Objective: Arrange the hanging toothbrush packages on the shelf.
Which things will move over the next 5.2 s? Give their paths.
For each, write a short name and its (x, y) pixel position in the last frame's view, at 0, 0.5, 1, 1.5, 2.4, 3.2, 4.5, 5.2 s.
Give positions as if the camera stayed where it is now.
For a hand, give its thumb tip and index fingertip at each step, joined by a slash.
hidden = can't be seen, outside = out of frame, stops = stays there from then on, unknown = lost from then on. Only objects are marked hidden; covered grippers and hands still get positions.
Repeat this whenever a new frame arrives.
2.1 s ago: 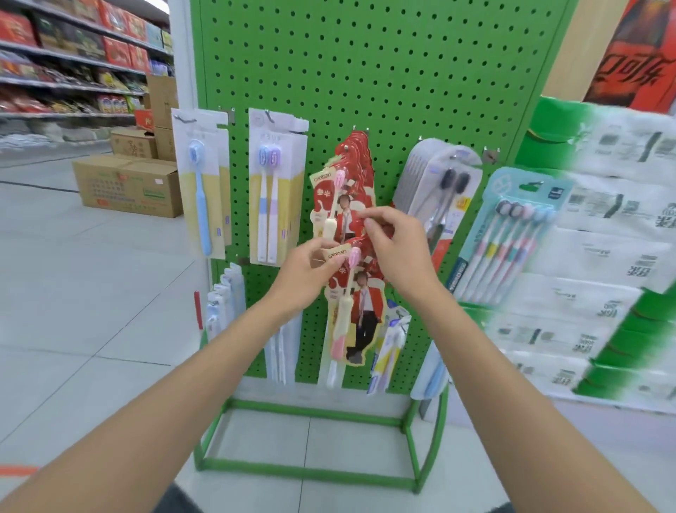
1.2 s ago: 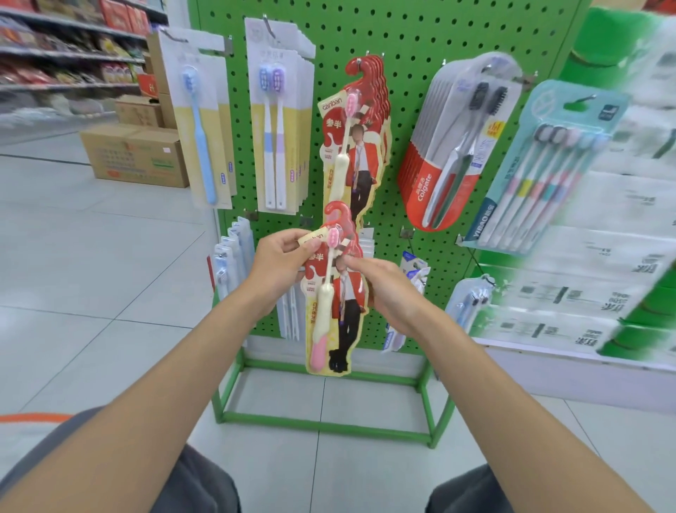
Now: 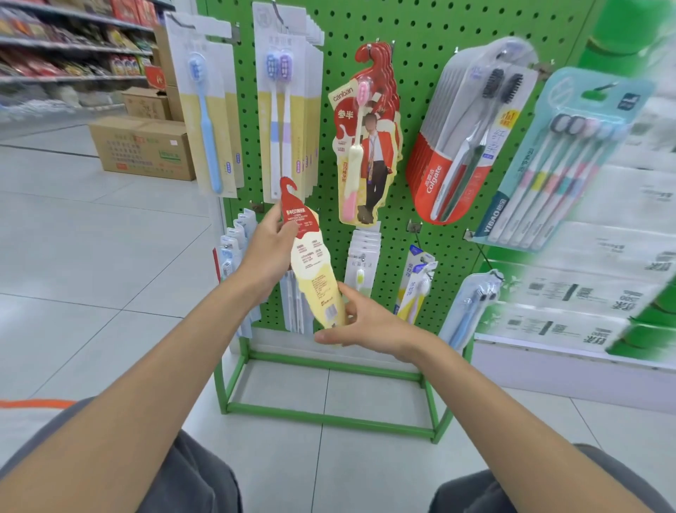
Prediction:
red and yellow pink-toothbrush package: (313, 259) (323, 307) (337, 303) (358, 299) (403, 194) (423, 81) (385, 105) hidden
left hand: (295, 220)/(306, 202) (330, 255)/(343, 249) (339, 255)/(346, 238) (337, 251)/(338, 233) (364, 143)/(369, 113) (374, 78)/(364, 37) (381, 74)/(369, 53) (384, 76)/(366, 54)
right hand: (315, 336)/(316, 285) (345, 291)/(343, 292) (370, 265)/(373, 255) (358, 265)/(344, 267) (434, 83)/(421, 61) outside (390, 43)/(382, 52) (391, 42)/(398, 57)

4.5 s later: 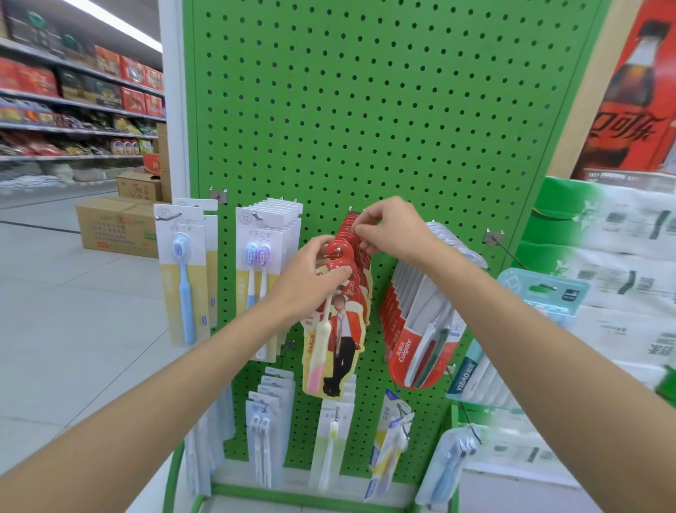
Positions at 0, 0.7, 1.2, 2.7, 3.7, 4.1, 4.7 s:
red and yellow pink-toothbrush package: hidden (361, 265) (379, 286) (330, 465) (347, 443) (332, 456) (324, 474)
left hand: (351, 265)/(341, 238) (355, 265)/(338, 237) (357, 258)/(327, 221) (344, 428)/(336, 390) (365, 452)/(334, 383) (326, 414)/(336, 387) (321, 416)/(337, 423)
right hand: (360, 227)/(354, 232) (361, 222)/(368, 230) (402, 210)/(395, 207) (354, 378)/(341, 390) outside/(335, 479) outside/(368, 438) (349, 446)/(364, 401)

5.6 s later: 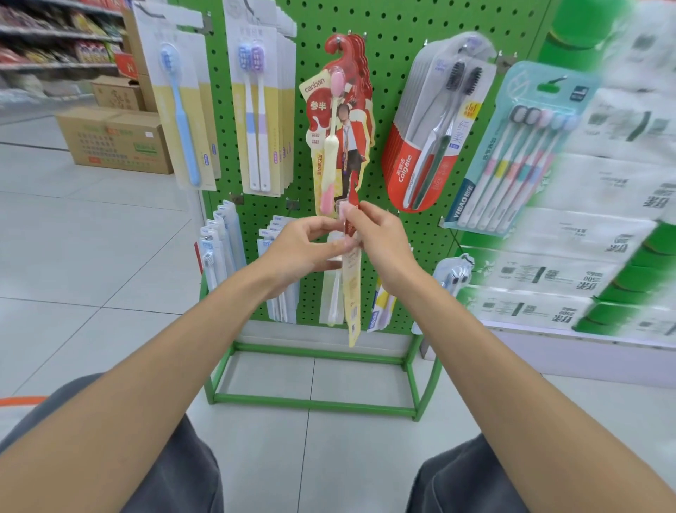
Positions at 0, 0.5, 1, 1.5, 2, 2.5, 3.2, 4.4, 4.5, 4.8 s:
red and yellow pink-toothbrush package: (352, 270) (354, 264) (380, 208) (410, 67) (382, 109) (368, 102) hidden hidden hidden hidden
red and yellow pink-toothbrush package: hidden hidden hidden hidden hidden hidden hidden (390, 115) (390, 119) (399, 133)
left hand: (353, 241)/(351, 230) (342, 226)/(331, 212) (364, 169)/(358, 158) (339, 60)/(340, 13) (359, 80)/(340, 35) (366, 85)/(343, 41) (367, 82)/(344, 52) (355, 72)/(331, 19) (346, 60)/(337, 5) (361, 85)/(361, 64)
right hand: (345, 207)/(347, 204) (372, 218)/(366, 238) (398, 115)/(383, 102) outside (381, 23)/(378, 29) (357, 44)/(358, 48) (350, 42)/(349, 49) (399, 9)/(390, 15) (402, 14)/(390, 16) (425, 26)/(406, 28)

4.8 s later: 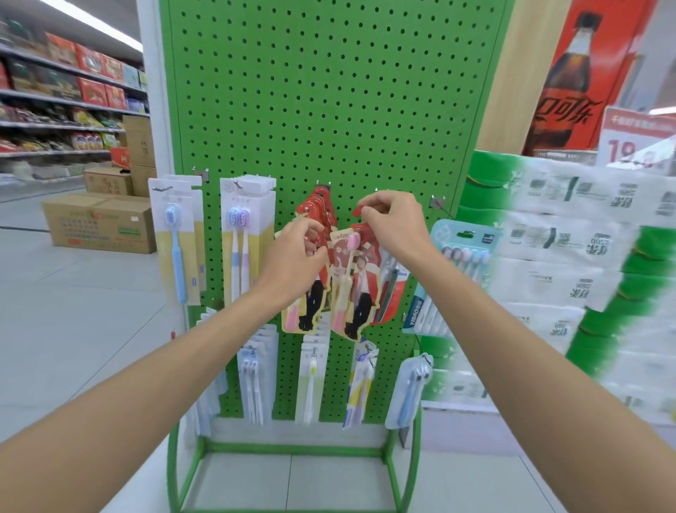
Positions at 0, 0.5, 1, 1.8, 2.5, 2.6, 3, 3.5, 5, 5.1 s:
red and yellow pink-toothbrush package: (355, 277) (324, 362) (313, 377) (306, 368) (317, 339) (326, 341) (304, 349) (310, 386) (314, 394) (317, 388)
left hand: (324, 245)/(324, 228) (316, 332)/(321, 327) (297, 343)/(300, 340) (286, 331)/(288, 330) (265, 316)/(283, 313) (280, 321)/(293, 316) (294, 353)/(308, 339) (294, 366)/(313, 355) (304, 371)/(307, 370) (307, 367)/(310, 367)
right hand: (368, 208)/(355, 207) (335, 295)/(330, 292) (315, 345)/(312, 368) (312, 429)/(315, 408) (315, 396)/(304, 373) (312, 398)/(304, 375) (294, 418)/(331, 347) (325, 359)/(329, 345) (329, 348)/(321, 332) (332, 341)/(324, 328)

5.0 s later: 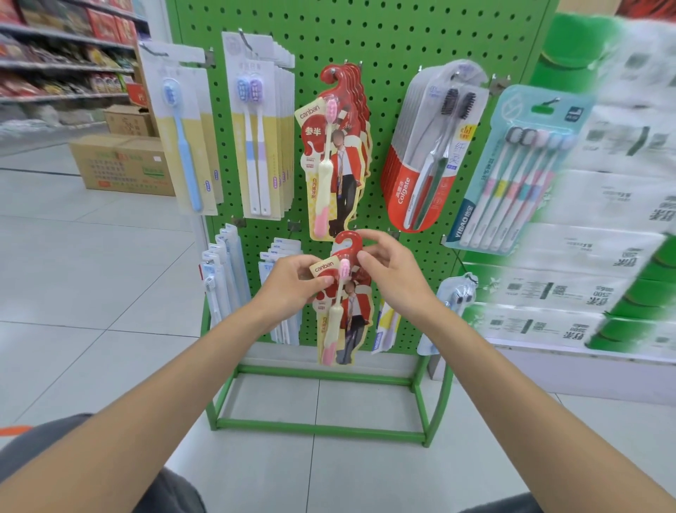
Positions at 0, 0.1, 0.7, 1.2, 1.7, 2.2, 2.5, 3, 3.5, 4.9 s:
red and yellow pink-toothbrush package: (343, 301) (347, 294) (399, 186) (402, 72) (381, 117) (368, 125) hidden hidden hidden hidden
red and yellow pink-toothbrush package: hidden hidden hidden hidden hidden hidden hidden (366, 115) (382, 125) (337, 293)
left hand: (332, 278)/(335, 276) (335, 273)/(338, 272) (334, 141)/(343, 122) (352, 93)/(332, 46) (360, 101)/(338, 66) (358, 96)/(340, 67) (357, 97)/(336, 71) (357, 98)/(336, 70) (358, 100)/(333, 70) (319, 236)/(325, 231)
right hand: (361, 251)/(352, 233) (364, 241)/(355, 227) (409, 86)/(402, 96) outside (390, 41)/(386, 47) (358, 72)/(361, 77) (356, 67)/(352, 72) (365, 61)/(366, 72) (393, 36)/(386, 47) (346, 214)/(348, 249)

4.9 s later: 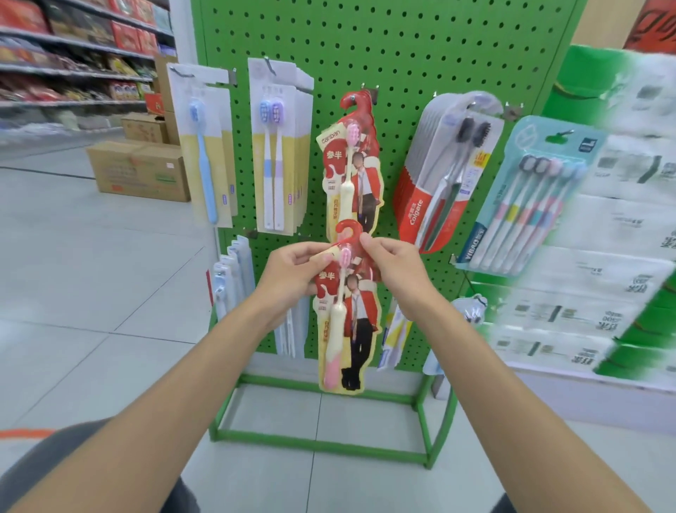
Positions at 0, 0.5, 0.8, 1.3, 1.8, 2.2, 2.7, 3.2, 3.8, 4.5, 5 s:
red and yellow pink-toothbrush package: (348, 312) (325, 298) (330, 289) (319, 277) (319, 305) (322, 326) (320, 316) (343, 333) (350, 315) (426, 92) (395, 131)
left hand: (332, 254)/(338, 250) (296, 244)/(301, 239) (291, 240)/(286, 234) (296, 238)/(290, 222) (307, 253)/(320, 243) (316, 271)/(331, 265) (313, 269)/(321, 260) (331, 278)/(324, 261) (331, 276)/(338, 269) (361, 98)/(350, 67) (365, 99)/(356, 73)
right hand: (360, 234)/(359, 268) (348, 327)/(347, 346) (349, 369)/(352, 364) (337, 351)/(345, 287) (329, 336)/(333, 309) (347, 279)/(352, 253) (336, 280)/(337, 258) (344, 281)/(333, 289) (365, 248)/(360, 247) outside (405, 60)/(405, 63)

